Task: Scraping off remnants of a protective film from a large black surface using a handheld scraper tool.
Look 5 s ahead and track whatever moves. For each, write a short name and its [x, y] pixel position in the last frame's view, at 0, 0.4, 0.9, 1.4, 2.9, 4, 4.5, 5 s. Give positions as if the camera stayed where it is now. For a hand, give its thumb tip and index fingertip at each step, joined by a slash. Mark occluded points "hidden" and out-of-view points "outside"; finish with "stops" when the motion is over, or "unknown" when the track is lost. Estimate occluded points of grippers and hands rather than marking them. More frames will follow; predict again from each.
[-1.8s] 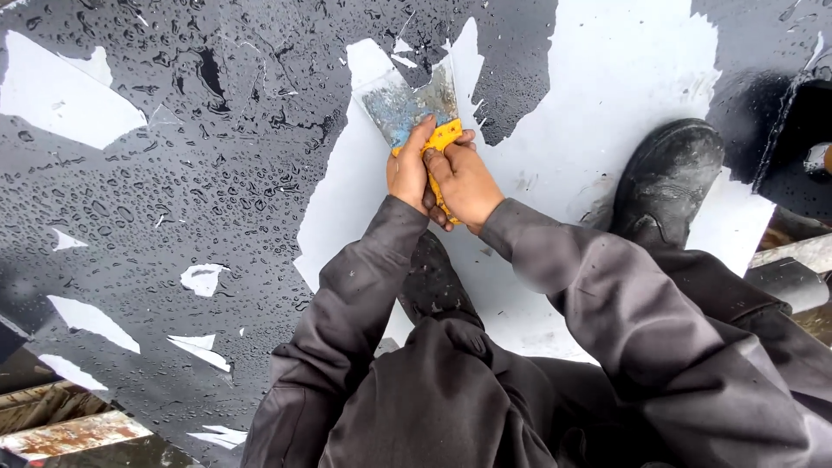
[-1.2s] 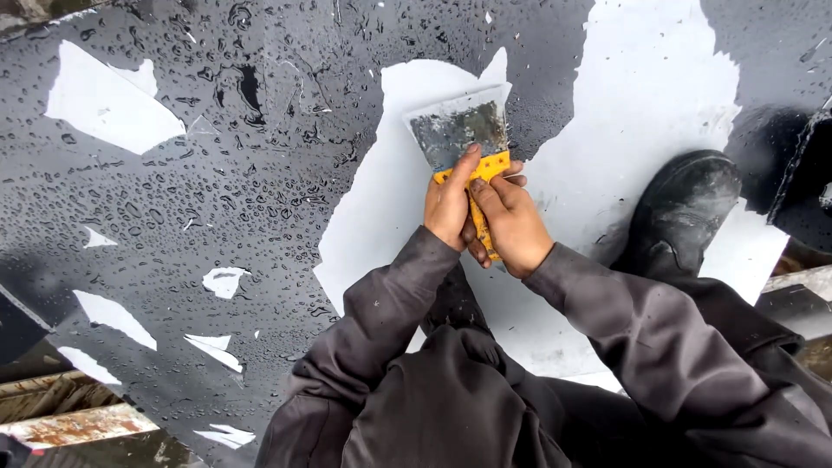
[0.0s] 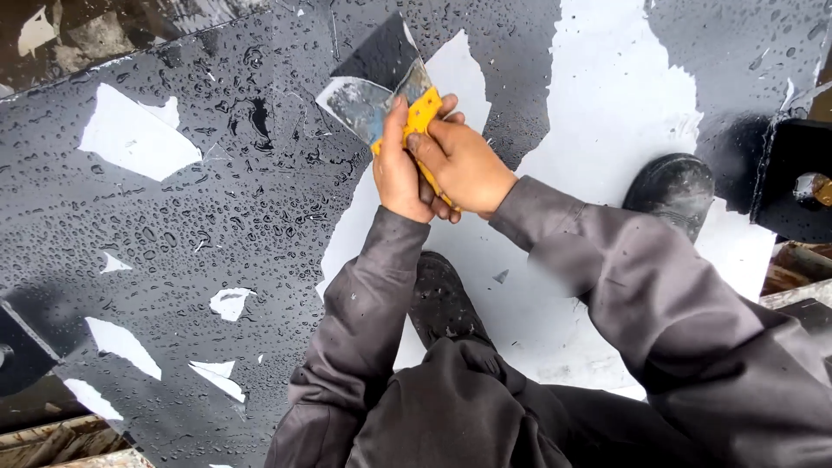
yellow-handled metal scraper: [402, 125] [460, 149] [463, 123] [446, 141] [480, 238] [490, 233] [487, 185] [498, 240]
left hand: [393, 106]/[446, 103] [465, 134]/[474, 149] [463, 107]/[496, 119] [441, 123]/[475, 136] [474, 227]/[479, 230] [477, 221]/[472, 232] [477, 180]/[478, 189] [491, 224]/[491, 223]
right hand: [418, 142]/[415, 159] [474, 164]/[461, 180] [475, 139]/[465, 160] [445, 159]/[441, 168] [487, 259]/[477, 277] [499, 251]/[490, 269] [495, 209]/[487, 225] [502, 255]/[493, 270]

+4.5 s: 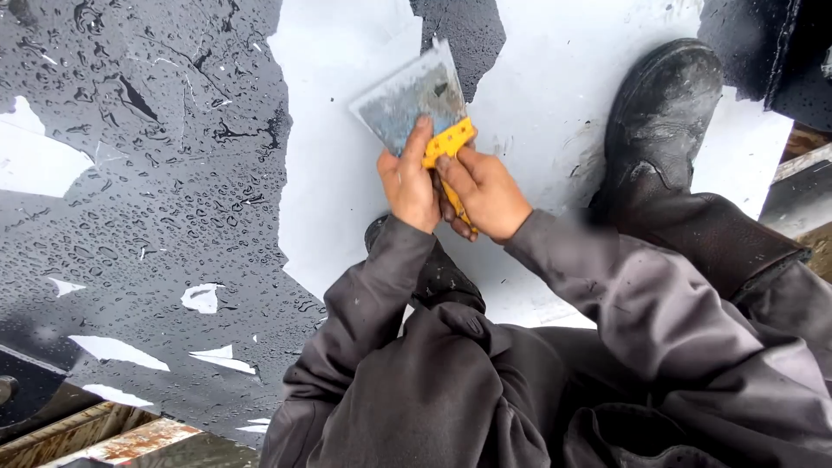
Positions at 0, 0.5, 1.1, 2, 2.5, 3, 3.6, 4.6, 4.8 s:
yellow-handled metal scraper: [434, 137] [459, 197] [415, 134] [488, 140] [439, 186] [438, 86] [443, 180] [459, 172] [440, 197]
left hand: [421, 131]/[427, 139] [448, 181]/[451, 175] [398, 113]/[404, 115] [477, 119]/[488, 124] [418, 171]/[415, 184] [409, 80]/[415, 96] [425, 159]/[437, 160] [438, 148]/[445, 151] [416, 174]/[416, 180]
right hand: [446, 169]/[440, 187] [465, 215]/[458, 232] [428, 149]/[425, 177] [500, 148]/[494, 182] [449, 204]/[443, 231] [443, 124]/[439, 158] [457, 189]/[462, 221] [469, 186]/[467, 216] [446, 210]/[443, 237]

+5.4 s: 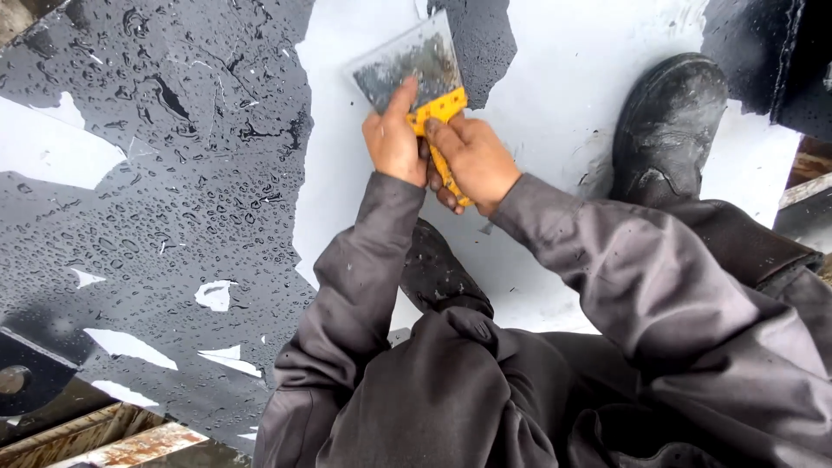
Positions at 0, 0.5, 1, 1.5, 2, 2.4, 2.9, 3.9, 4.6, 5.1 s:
yellow-handled metal scraper: [430, 105] [426, 178] [414, 150] [449, 190] [512, 201] [506, 171] [505, 156] [498, 161] [471, 94] [461, 169]
left hand: [406, 100]/[412, 108] [414, 151]/[408, 161] [401, 118]/[406, 119] [432, 169]/[442, 170] [496, 155]/[504, 158] [469, 138]/[486, 145] [468, 129]/[482, 139] [462, 127]/[475, 142] [433, 47]/[448, 64] [437, 116]/[447, 131]
right hand: [432, 135]/[428, 163] [430, 189]/[422, 220] [416, 157]/[411, 185] [449, 199]/[436, 225] [513, 188]/[525, 162] [504, 154]/[517, 143] [499, 143]/[509, 131] [498, 140]/[504, 132] [475, 62]/[480, 50] [466, 140]/[473, 130]

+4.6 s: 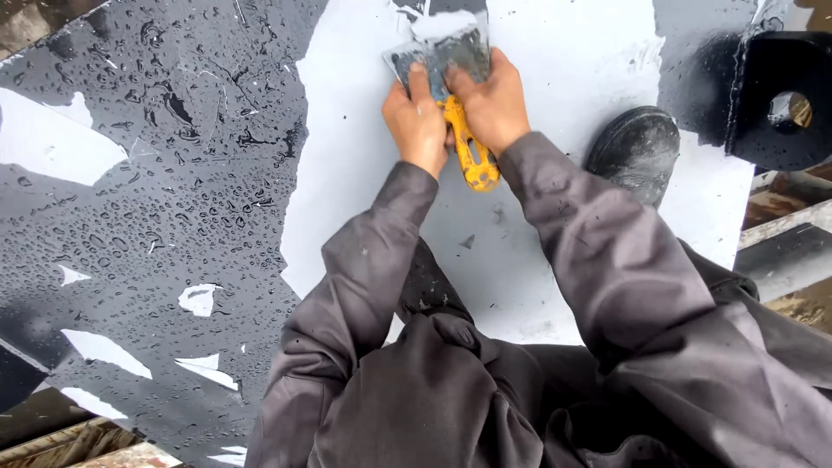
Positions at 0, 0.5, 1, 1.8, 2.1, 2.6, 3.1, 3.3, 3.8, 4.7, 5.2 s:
yellow-handled metal scraper: [454, 101] [444, 172] outside [488, 141] [482, 151] [494, 145] [458, 107] [467, 155] [472, 143] [503, 143] [497, 124]
left hand: [418, 58]/[433, 74] [422, 122]/[433, 136] outside [460, 106]/[472, 114] [453, 119]/[462, 128] [463, 112]/[468, 111] [427, 68]/[430, 65] [445, 110]/[448, 105] [457, 90]/[459, 87] [477, 118]/[488, 124] [464, 105]/[462, 113]
right hand: [455, 71]/[461, 61] [449, 145]/[456, 136] outside [487, 107]/[488, 108] [482, 118]/[482, 113] [494, 112]/[492, 113] [463, 68]/[459, 70] [480, 122]/[473, 117] [486, 105]/[481, 102] [504, 109]/[501, 105] [492, 87]/[486, 93]

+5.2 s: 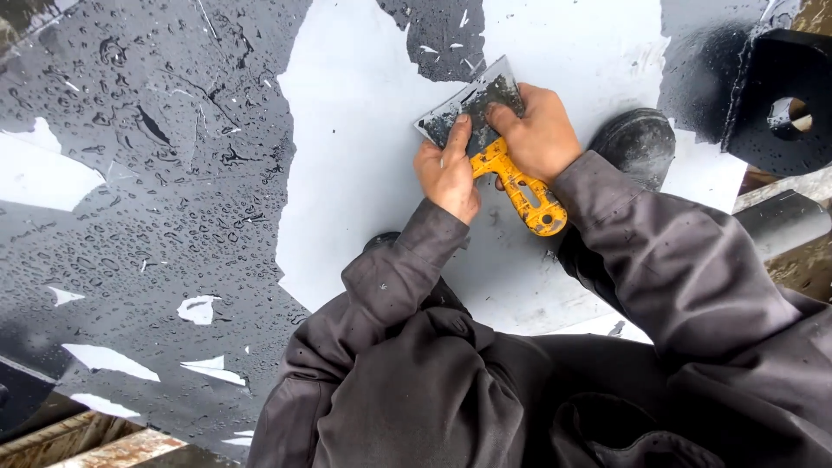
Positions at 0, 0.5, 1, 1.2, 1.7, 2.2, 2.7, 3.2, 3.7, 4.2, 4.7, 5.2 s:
yellow-handled metal scraper: [493, 148] [493, 171] [461, 86] [394, 59] [453, 157] [437, 134] outside [527, 150] [501, 147] [495, 126] [400, 41] [468, 147]
left hand: [458, 126]/[456, 132] [465, 142]/[466, 131] [428, 58]/[431, 64] [353, 35]/[364, 41] [424, 114]/[431, 112] [409, 78]/[413, 78] [336, 110]/[367, 128] [431, 146]/[416, 175] [472, 120]/[478, 117] [459, 96]/[461, 95] outside [434, 111]/[438, 108]
right hand: [488, 114]/[482, 117] [493, 135]/[489, 133] [464, 47]/[463, 47] [391, 8]/outside [459, 121]/[457, 120] [447, 85]/[447, 83] [583, 72]/[589, 46] [535, 117]/[524, 104] [496, 108]/[485, 98] [493, 83]/[488, 81] outside [475, 106]/[468, 101]

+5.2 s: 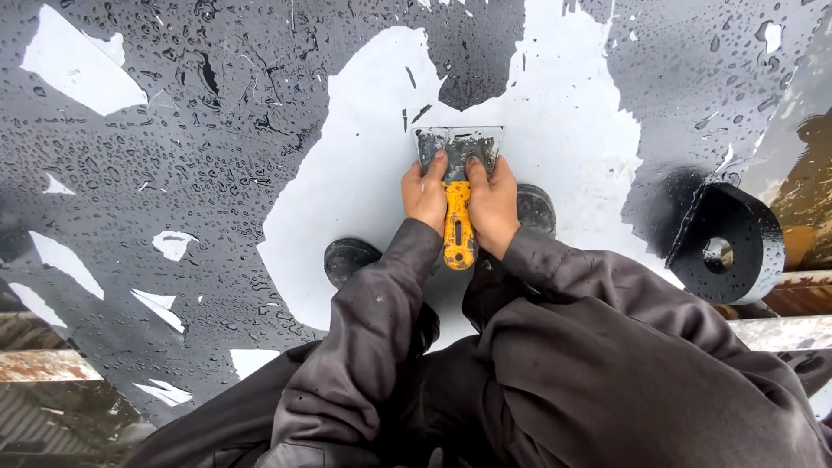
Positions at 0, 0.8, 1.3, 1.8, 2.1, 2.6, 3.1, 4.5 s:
yellow-handled metal scraper: [458, 189] [437, 133] [436, 135] [458, 123] [468, 114] [481, 91] [470, 43] [512, 126]
left hand: [439, 150]/[445, 150] [436, 88]/[438, 97] [435, 88]/[440, 93] [439, 81]/[444, 74] [442, 79]/[446, 72] [448, 59]/[454, 58] [435, 3]/[436, 2] [494, 88]/[495, 88]
right hand: [472, 158]/[469, 153] [462, 108]/[458, 107] [461, 111]/[460, 106] [476, 87]/[475, 82] [480, 80]/[479, 74] [485, 60]/[483, 47] outside [530, 90]/[524, 89]

